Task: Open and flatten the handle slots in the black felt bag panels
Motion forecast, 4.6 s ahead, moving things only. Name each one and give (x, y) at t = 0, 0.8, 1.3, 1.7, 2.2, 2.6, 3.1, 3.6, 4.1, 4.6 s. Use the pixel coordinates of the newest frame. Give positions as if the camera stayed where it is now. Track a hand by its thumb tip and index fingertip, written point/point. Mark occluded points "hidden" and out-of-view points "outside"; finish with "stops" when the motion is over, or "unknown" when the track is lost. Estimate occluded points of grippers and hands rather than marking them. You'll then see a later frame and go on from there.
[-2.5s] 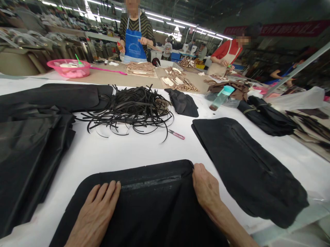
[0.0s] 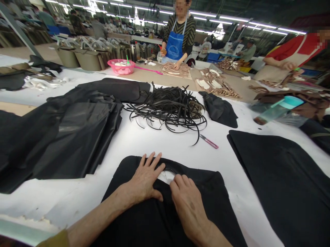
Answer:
black felt bag panel with slot: (169, 210) (171, 208) (170, 211) (171, 215) (170, 218) (165, 215) stops
left hand: (158, 203)/(165, 165) (155, 178)/(164, 176) (147, 178)/(151, 182) (145, 179)/(151, 174) (145, 186)/(157, 179) (138, 181)/(150, 169) (143, 185)/(154, 186) (141, 178)/(148, 181) (144, 182)/(147, 186) (142, 187)/(148, 186)
right hand: (175, 188)/(171, 191) (176, 187)/(172, 189) (189, 191)/(188, 198) (201, 199)/(197, 203) (172, 196)/(162, 189) (167, 189)/(160, 187) (164, 189)/(160, 188) (165, 188)/(162, 188) (174, 193)/(168, 191) (178, 198)/(171, 191)

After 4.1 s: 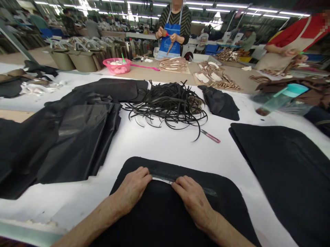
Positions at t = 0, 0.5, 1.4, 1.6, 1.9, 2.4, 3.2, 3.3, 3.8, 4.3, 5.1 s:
black felt bag panel with slot: (171, 213) (171, 212) (171, 214) (170, 214) (173, 214) (169, 211) (169, 208) (169, 208) (171, 208) (174, 206) (169, 209)
left hand: (147, 180)/(150, 185) (145, 186)/(151, 184) (147, 195)/(161, 182) (150, 196)/(167, 183) (142, 195)/(156, 183) (141, 178)/(154, 174) (163, 191)/(174, 180) (164, 192)/(175, 180) (176, 194)/(182, 182) (183, 195)/(197, 185) (171, 208)/(174, 194)
right hand: (176, 190)/(171, 188) (181, 194)/(174, 188) (181, 198)/(173, 189) (180, 197)/(171, 187) (181, 197)/(172, 188) (178, 186)/(170, 180) (192, 189)/(187, 187) (192, 191)/(188, 188) (204, 194)/(200, 190) (223, 197)/(213, 192) (218, 195)/(212, 190)

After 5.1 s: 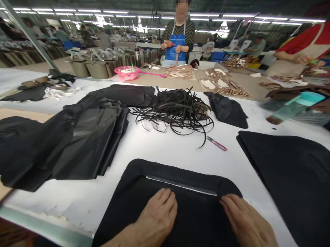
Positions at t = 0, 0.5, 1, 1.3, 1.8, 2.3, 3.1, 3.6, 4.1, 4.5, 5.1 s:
black felt bag panel with slot: (173, 215) (171, 213) (170, 214) (171, 213) (171, 213) (172, 213) (173, 211) (173, 211) (172, 210) stops
left hand: (175, 214)/(179, 201) (138, 183)/(143, 170) (142, 178)/(149, 175) (146, 176)/(151, 178) (148, 177)/(153, 174) (147, 173)/(153, 173) (151, 170)/(151, 175) (149, 168)/(150, 174) (155, 181)/(170, 175) (156, 182)/(172, 177) (157, 180)/(169, 175)
right hand: (225, 205)/(219, 200) (164, 177)/(156, 173) (169, 181)/(165, 184) (168, 183)/(163, 183) (166, 170)/(166, 177) (174, 178)/(170, 180) (188, 179)/(188, 185) (190, 176)/(189, 183) stops

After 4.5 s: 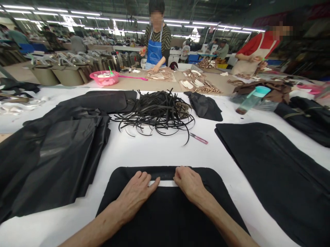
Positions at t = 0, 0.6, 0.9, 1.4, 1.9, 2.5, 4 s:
black felt bag panel with slot: (162, 213) (161, 213) (164, 212) (168, 210) stops
left hand: (145, 188)/(160, 180) (145, 186)/(157, 178) (160, 192)/(172, 183) (164, 192)/(171, 181) (165, 192)/(176, 181) (178, 186)/(192, 179) (177, 188)/(190, 179)
right hand: (180, 175)/(178, 180) (179, 176)/(176, 180) (182, 180)/(176, 178) (197, 181)/(197, 184) (198, 177)/(198, 181) (199, 176)/(197, 178) (201, 180)/(207, 180)

